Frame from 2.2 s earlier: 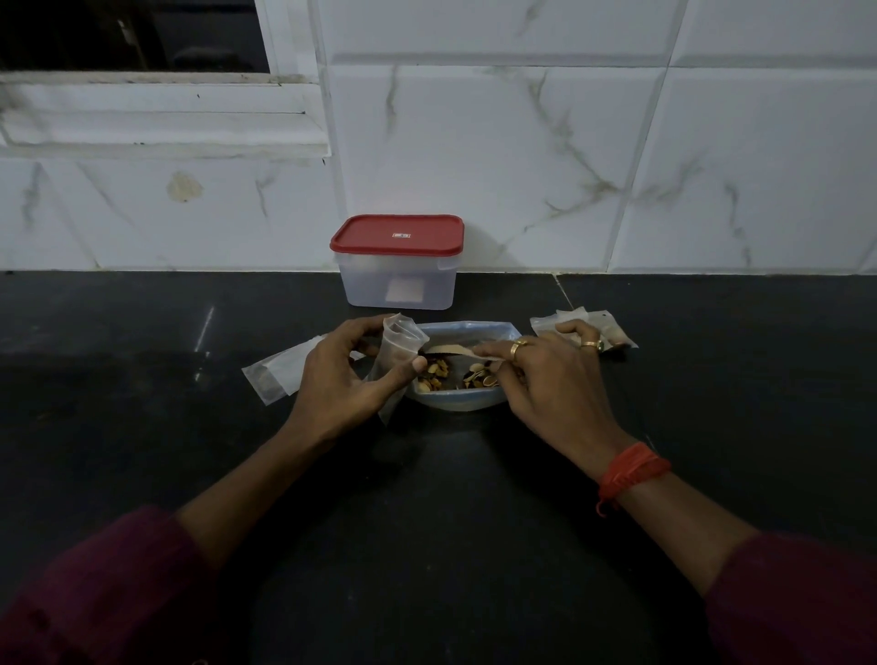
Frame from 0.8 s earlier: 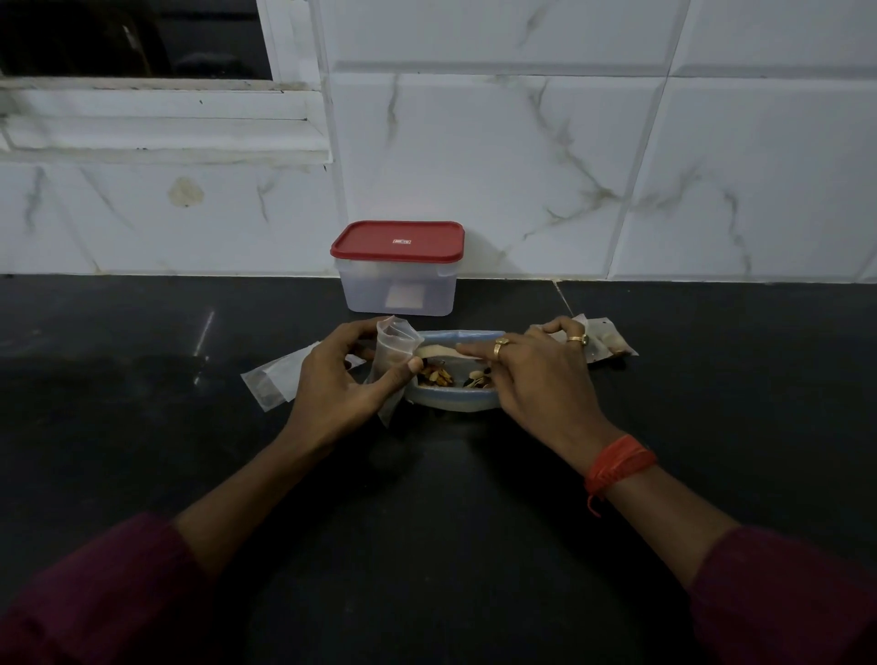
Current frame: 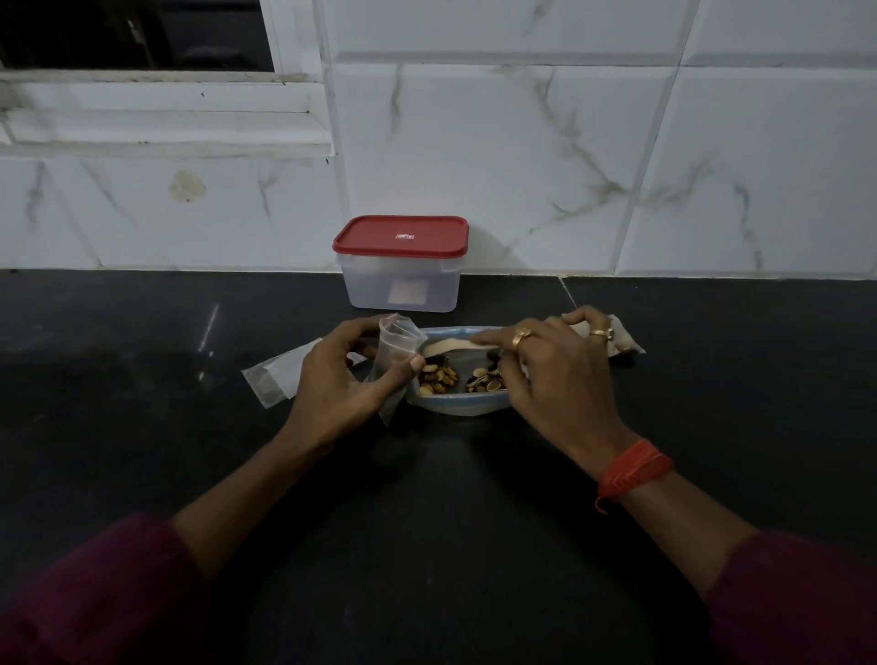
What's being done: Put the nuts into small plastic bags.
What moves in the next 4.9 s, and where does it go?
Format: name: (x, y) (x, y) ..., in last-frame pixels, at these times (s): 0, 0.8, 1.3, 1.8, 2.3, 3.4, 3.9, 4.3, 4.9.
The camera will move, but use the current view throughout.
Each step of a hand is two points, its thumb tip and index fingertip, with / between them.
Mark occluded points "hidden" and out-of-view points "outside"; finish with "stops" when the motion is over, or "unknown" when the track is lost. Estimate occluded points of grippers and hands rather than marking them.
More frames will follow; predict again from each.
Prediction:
small wooden spoon: (469, 346) (492, 341) (484, 367) (485, 360) (471, 368) (452, 333) (496, 362) (484, 379) (501, 355)
left hand: (418, 362)/(397, 317) (423, 372)/(408, 321) (421, 374)/(407, 325) (423, 375)/(409, 324) (423, 373)/(408, 323) (422, 372)/(403, 323) (421, 371)/(403, 320) (427, 380)/(408, 322) (424, 379)/(406, 319)
right hand: (502, 344)/(479, 331) (522, 339)/(502, 323) (519, 351)/(504, 377) (526, 343)/(498, 348) (499, 361)/(474, 360) (487, 345)/(469, 318) (519, 345)/(500, 341) (512, 358)/(489, 364) (543, 338)/(516, 345)

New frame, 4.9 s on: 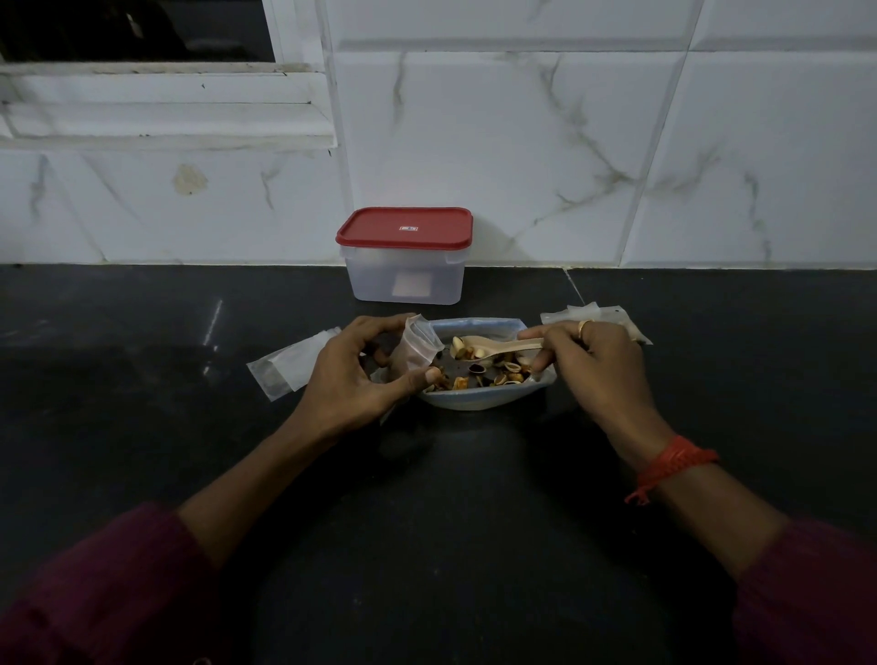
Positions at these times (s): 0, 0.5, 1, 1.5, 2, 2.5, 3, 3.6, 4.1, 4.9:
small wooden spoon: (507, 347) (462, 337) (490, 306) (498, 346) (499, 339) (519, 350) (493, 364) (491, 362) (459, 340) (475, 358)
small clear zip bag: (412, 354) (408, 353) (407, 352) (400, 354) (404, 356) (404, 356) (404, 357) (406, 357) (404, 358) (430, 377)
left hand: (430, 371)/(411, 311) (429, 365)/(407, 311) (433, 362)/(407, 308) (423, 359)/(403, 317) (424, 363)/(403, 316) (426, 362)/(407, 317) (427, 363)/(407, 318) (427, 365)/(408, 320) (427, 363)/(407, 321) (452, 383)/(430, 329)
right hand: (549, 329)/(522, 337) (488, 348)/(476, 310) (522, 316)/(507, 283) (533, 327)/(511, 322) (526, 331)/(512, 321) (530, 333)/(521, 330) (515, 349)/(501, 347) (532, 344)/(509, 345) (488, 357)/(471, 326) (445, 379)/(438, 343)

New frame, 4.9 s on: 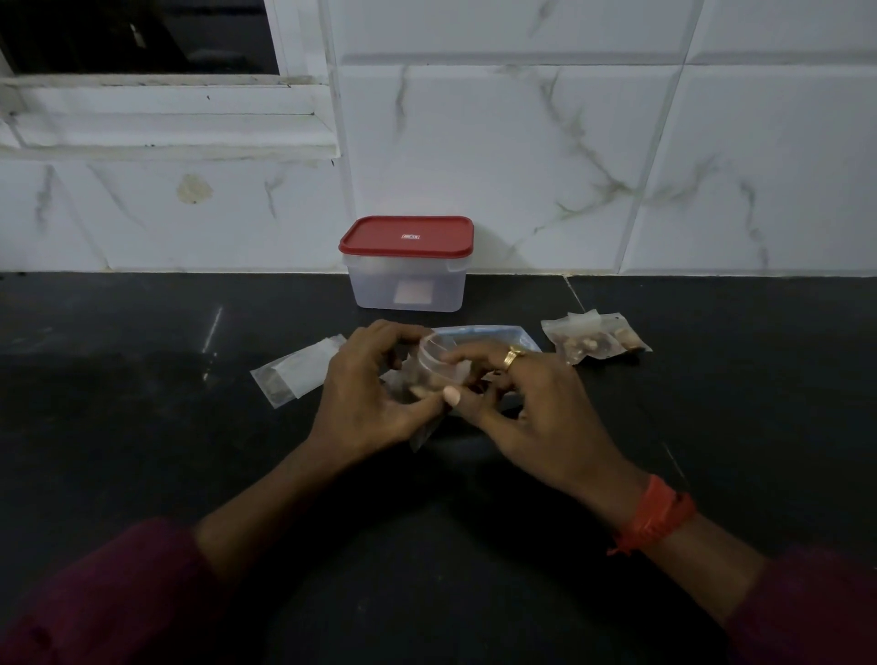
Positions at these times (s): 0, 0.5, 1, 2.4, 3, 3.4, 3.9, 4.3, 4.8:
small wooden spoon: (479, 366) (492, 378) stops
small clear zip bag: (433, 384) (456, 420) (459, 403) (455, 404) (471, 415) (479, 422) (476, 425) (471, 418) (465, 386)
left hand: (456, 390)/(433, 336) (407, 333)/(421, 333) (470, 418)/(476, 398) (460, 398)/(467, 374) (449, 381)/(452, 369) (462, 387)/(465, 376) (463, 393)/(468, 384) (456, 378)/(464, 376) (431, 349)/(439, 350)
right hand: (449, 386)/(442, 351) (478, 407)/(478, 396) (488, 373)/(482, 360) (487, 374)/(484, 368) (483, 381)/(485, 372) (475, 386)/(479, 375) (476, 389)/(479, 387) (476, 384)/(477, 382) (495, 363)/(494, 354)

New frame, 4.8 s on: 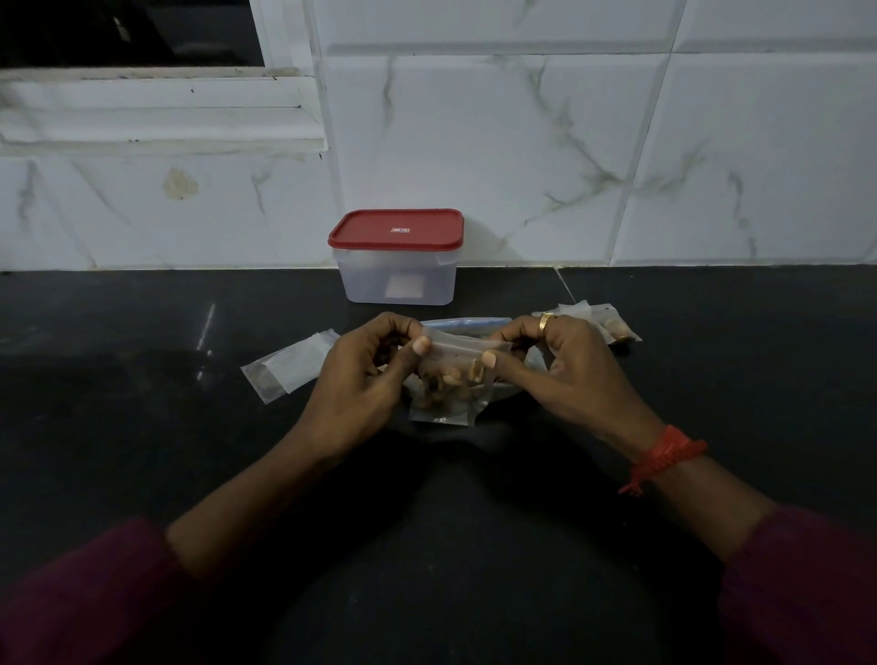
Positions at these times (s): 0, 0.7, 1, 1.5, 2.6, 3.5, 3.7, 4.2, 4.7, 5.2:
small clear zip bag: (454, 377) (442, 365) (445, 353) (543, 303) (554, 332) stops
small clear zip bag: (302, 361) (302, 361) (302, 361) (302, 361) (326, 350) (336, 329) (349, 325) (421, 365) (423, 375) (417, 356)
left hand: (421, 342)/(429, 342) (399, 336)/(407, 335) (399, 331)/(410, 325) (413, 340)/(417, 309) (341, 357)/(325, 331) (331, 338)/(324, 328) (356, 322)/(356, 309) (408, 340)/(423, 343) (443, 357)/(420, 356) (445, 369)/(443, 359)
right hand: (484, 354)/(484, 345) (468, 404)/(472, 319) (474, 370)/(478, 317) (568, 304)/(561, 289) (564, 334)/(545, 322) (465, 406)/(437, 390) (465, 395)/(441, 373) (463, 362)/(454, 349) (461, 369)/(460, 350) (453, 379)/(453, 354)

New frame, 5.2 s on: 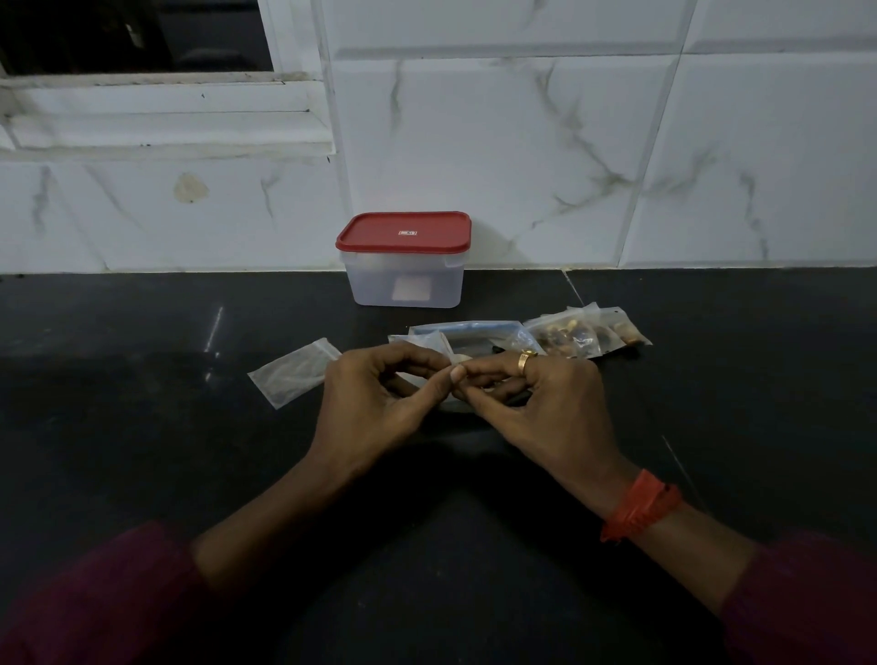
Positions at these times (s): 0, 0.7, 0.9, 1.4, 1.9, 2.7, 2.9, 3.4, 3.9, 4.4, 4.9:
small clear zip bag: (425, 361) (432, 360) (431, 358) (432, 359) (431, 362) (437, 377) (434, 374) (432, 378) (426, 374) (426, 371) (444, 391)
left hand: (453, 372)/(451, 363) (454, 376)/(459, 368) (449, 371)/(458, 367) (446, 374)/(456, 369) (450, 374)/(454, 372) (453, 378)/(455, 382) (452, 385)/(453, 384) (449, 392)/(444, 391) (449, 392)/(434, 395) (446, 378)/(437, 385) (453, 378)/(455, 377)
right hand: (461, 383)/(460, 358) (459, 387)/(467, 359) (462, 383)/(469, 357) (464, 379)/(470, 359) (452, 390)/(466, 362) (462, 382)/(472, 382) (457, 386)/(461, 370) (460, 382)/(458, 381) (441, 390)/(452, 388) (447, 382)/(452, 384) (453, 372)/(459, 362)

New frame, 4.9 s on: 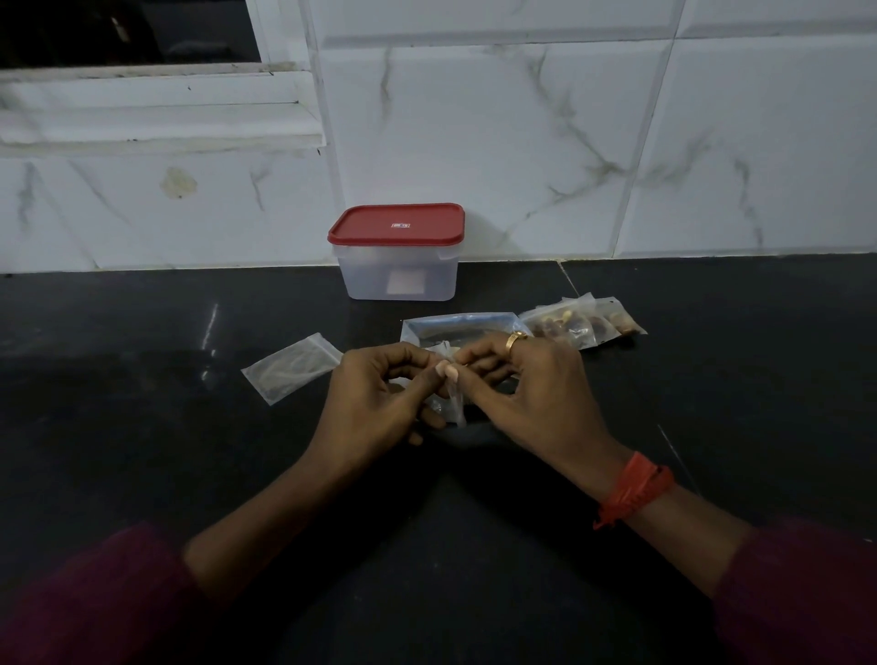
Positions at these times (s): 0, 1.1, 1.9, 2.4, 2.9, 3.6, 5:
small clear zip bag: (438, 384) (441, 384) (448, 356) (448, 361) (459, 351) (439, 384) (418, 370)
left hand: (447, 370)/(450, 370) (449, 368)/(441, 374) (407, 342)/(395, 312) (409, 340)/(389, 310) (416, 348)/(398, 316) (462, 415)/(458, 329) (455, 399)/(439, 315)
right hand: (447, 364)/(454, 354) (466, 377)/(447, 361) (484, 364)/(467, 339) (478, 372)/(468, 367) (470, 377)/(475, 332) (459, 385)/(446, 383) (452, 370)/(454, 347)

